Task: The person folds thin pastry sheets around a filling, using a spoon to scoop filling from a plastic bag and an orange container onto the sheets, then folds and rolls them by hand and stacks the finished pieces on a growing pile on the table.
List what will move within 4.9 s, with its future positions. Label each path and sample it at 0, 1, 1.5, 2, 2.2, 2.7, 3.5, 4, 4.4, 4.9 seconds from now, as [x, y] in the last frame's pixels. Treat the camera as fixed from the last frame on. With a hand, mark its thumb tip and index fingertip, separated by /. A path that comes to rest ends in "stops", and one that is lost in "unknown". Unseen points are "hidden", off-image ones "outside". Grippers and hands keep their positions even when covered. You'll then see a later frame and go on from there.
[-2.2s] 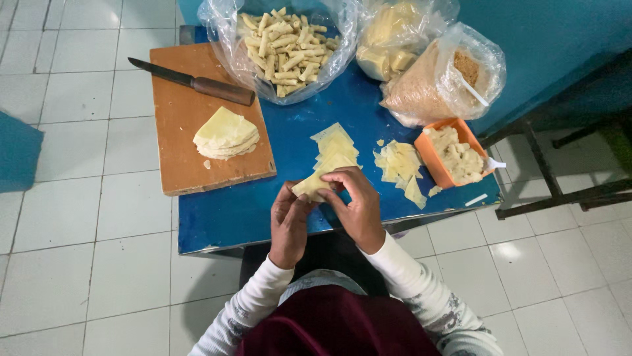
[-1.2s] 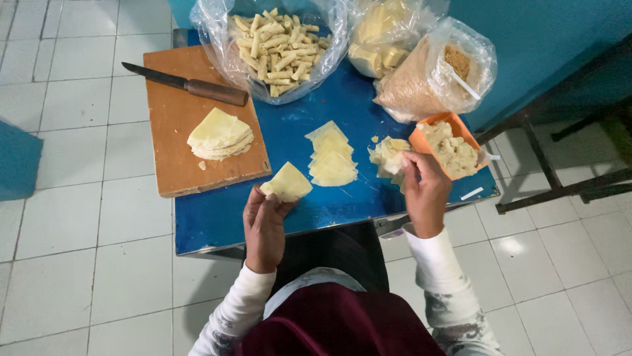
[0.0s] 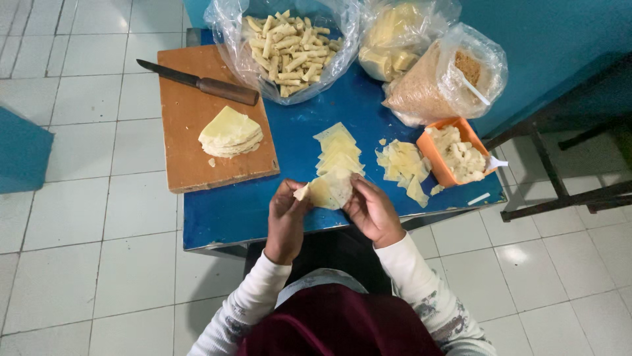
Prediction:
thin yellow pastry sheet: [304, 193] [300, 200] [300, 201] [294, 199] [295, 198] [331, 200] [343, 184] stops
thin pale pastry sheet: [331, 191] [372, 172] [375, 166] [340, 174] [341, 182] [338, 173] hidden hidden hidden hidden
left hand: [306, 191]/[306, 191] [279, 190]/[284, 187] [278, 189]/[282, 185] [272, 190]/[276, 188] [273, 187]/[277, 184] [319, 185]/[326, 185] [341, 216]/[341, 188] stops
right hand: [357, 180]/[346, 175] [381, 164]/[366, 165] [384, 158]/[380, 160] [354, 199]/[341, 186] [351, 204]/[341, 192] [340, 201]/[341, 188] [440, 179]/[447, 170] [443, 187]/[456, 183] [445, 191]/[467, 178] [411, 195]/[418, 181]

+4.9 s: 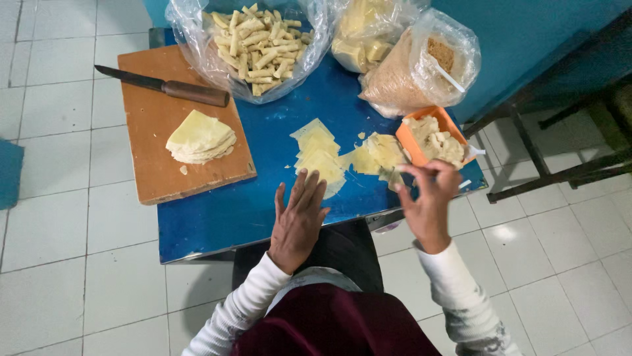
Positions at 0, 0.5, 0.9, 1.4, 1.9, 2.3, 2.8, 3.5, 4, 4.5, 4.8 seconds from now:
left hand: [327, 211]/[324, 183] [324, 205]/[317, 175] [324, 206]/[317, 176] [318, 203]/[316, 179] [317, 201]/[316, 179] [313, 192]/[310, 165] [316, 189]/[311, 159] [320, 182]/[313, 163] stops
right hand: [395, 187]/[401, 172] [347, 175]/[324, 160] [350, 176]/[319, 161] [411, 159]/[399, 142] [436, 187]/[439, 173] [373, 176]/[351, 158] [355, 163]/[319, 150] [353, 153]/[317, 139] [347, 152]/[311, 141] [347, 118]/[310, 103] [341, 127]/[311, 111]

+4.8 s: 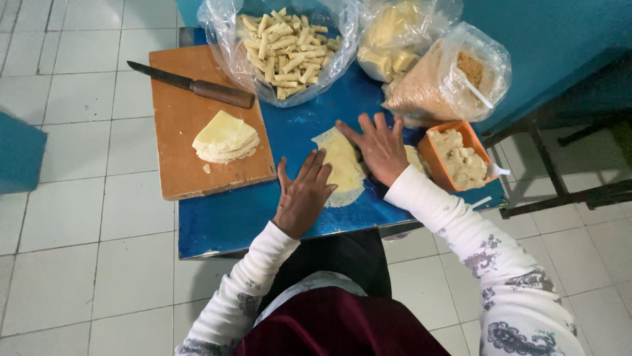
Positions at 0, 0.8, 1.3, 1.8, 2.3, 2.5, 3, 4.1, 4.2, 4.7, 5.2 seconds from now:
white plastic spoon: [478, 94] [478, 94] [478, 94] [478, 94] [478, 94] [478, 94] [478, 94] [488, 91] [493, 90] [379, 179] [358, 188]
left hand: [335, 186]/[329, 168] [334, 180]/[330, 161] [332, 213]/[331, 188] [329, 208]/[328, 187] [328, 212]/[330, 194] [327, 213]/[330, 194] [329, 211]/[330, 196] [326, 197]/[325, 188] [326, 196]/[324, 187] [327, 197]/[318, 184] [329, 193]/[322, 177]
right hand: [360, 133]/[332, 116] [358, 129]/[334, 105] [358, 191]/[334, 167] [415, 176]/[388, 145] [444, 231]/[428, 195] [385, 196]/[358, 177] [387, 192]/[364, 177] [504, 98]/[502, 91] [508, 101]/[505, 93] [403, 184]/[398, 182] [392, 193]/[384, 186]

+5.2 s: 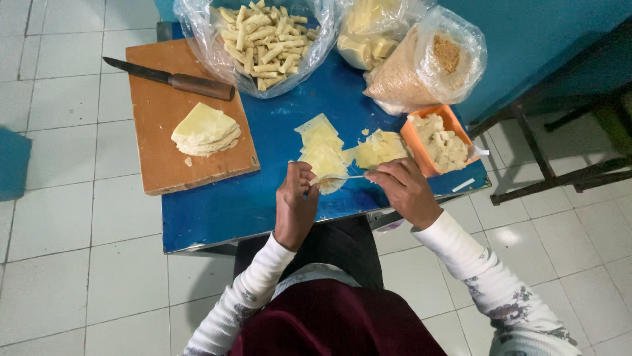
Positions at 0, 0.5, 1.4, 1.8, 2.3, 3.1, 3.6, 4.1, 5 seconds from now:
white plastic spoon: [344, 177] [475, 78] [448, 92] [468, 67] [467, 73] [342, 176] [459, 67] [456, 81] [456, 81]
left hand: [317, 184]/[308, 168] [315, 185]/[308, 169] [314, 188]/[307, 170] [313, 187]/[306, 171] [313, 187]/[305, 171] [315, 184]/[307, 168] [319, 183]/[313, 166] [324, 196]/[316, 169] [329, 200]/[328, 176]
right hand: [378, 181]/[370, 174] [494, 109]/[487, 101] [473, 109]/[469, 99] [492, 76]/[487, 72] [494, 87]/[488, 81] [378, 176]/[367, 171] [479, 79]/[471, 69] [347, 180]/[352, 175] [339, 178]/[339, 172]

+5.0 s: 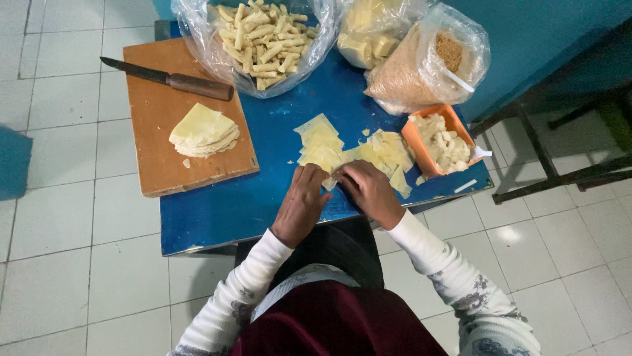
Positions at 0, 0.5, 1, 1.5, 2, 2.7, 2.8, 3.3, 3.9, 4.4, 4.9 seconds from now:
white plastic spoon: [458, 80] [458, 80] [458, 80] [458, 80] [458, 80] [458, 80] [458, 80] [458, 80] [457, 78] [457, 79] [471, 74]
thin yellow pastry sheet: [330, 179] [329, 176] [334, 172] [327, 177] [327, 176] [327, 157] [326, 157] [288, 17] hidden hidden hidden
left hand: [329, 201]/[328, 177] [322, 172]/[321, 174] [325, 178]/[323, 177] [323, 173]/[321, 174] [315, 173]/[316, 170] [316, 199]/[324, 176] [318, 198]/[325, 177] [319, 197]/[327, 175] [313, 180]/[304, 171] [310, 173]/[309, 175] [324, 171]/[322, 160]
right hand: [340, 178]/[340, 172] [337, 177]/[333, 170] [345, 172]/[345, 164] [329, 180]/[331, 171] [330, 176]/[330, 167] [341, 159]/[320, 134] [336, 157]/[316, 125] [302, 8]/outside [462, 80]/[466, 76] [471, 80]/[468, 78] [489, 82]/[487, 77]

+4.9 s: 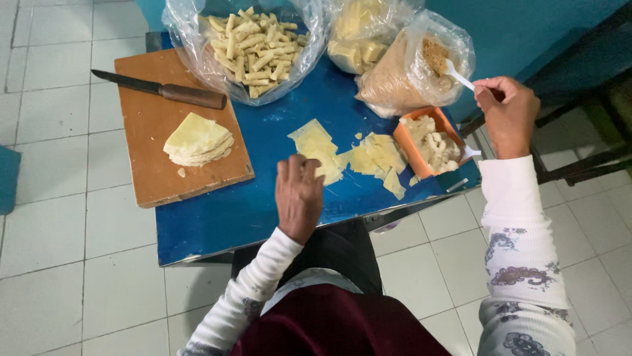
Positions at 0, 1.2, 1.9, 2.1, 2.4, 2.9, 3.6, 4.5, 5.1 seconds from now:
white plastic spoon: [458, 76] [457, 76] [344, 171] [344, 174] [337, 173] [362, 157] [442, 90] stops
left hand: [319, 176]/[316, 165] [359, 178]/[361, 163] [311, 181]/[305, 160] [312, 181]/[303, 159] [304, 185]/[291, 173] [298, 180]/[297, 180] [302, 179]/[300, 177] [314, 178]/[312, 169] [316, 171]/[317, 172]
right hand: [476, 84]/[473, 79] [473, 86]/[472, 80] [372, 178]/[367, 174] [369, 178]/[366, 173] [366, 175]/[361, 171] [393, 165]/[392, 160] [343, 178]/[342, 167] [338, 185]/[333, 174] [329, 170]/[330, 164]

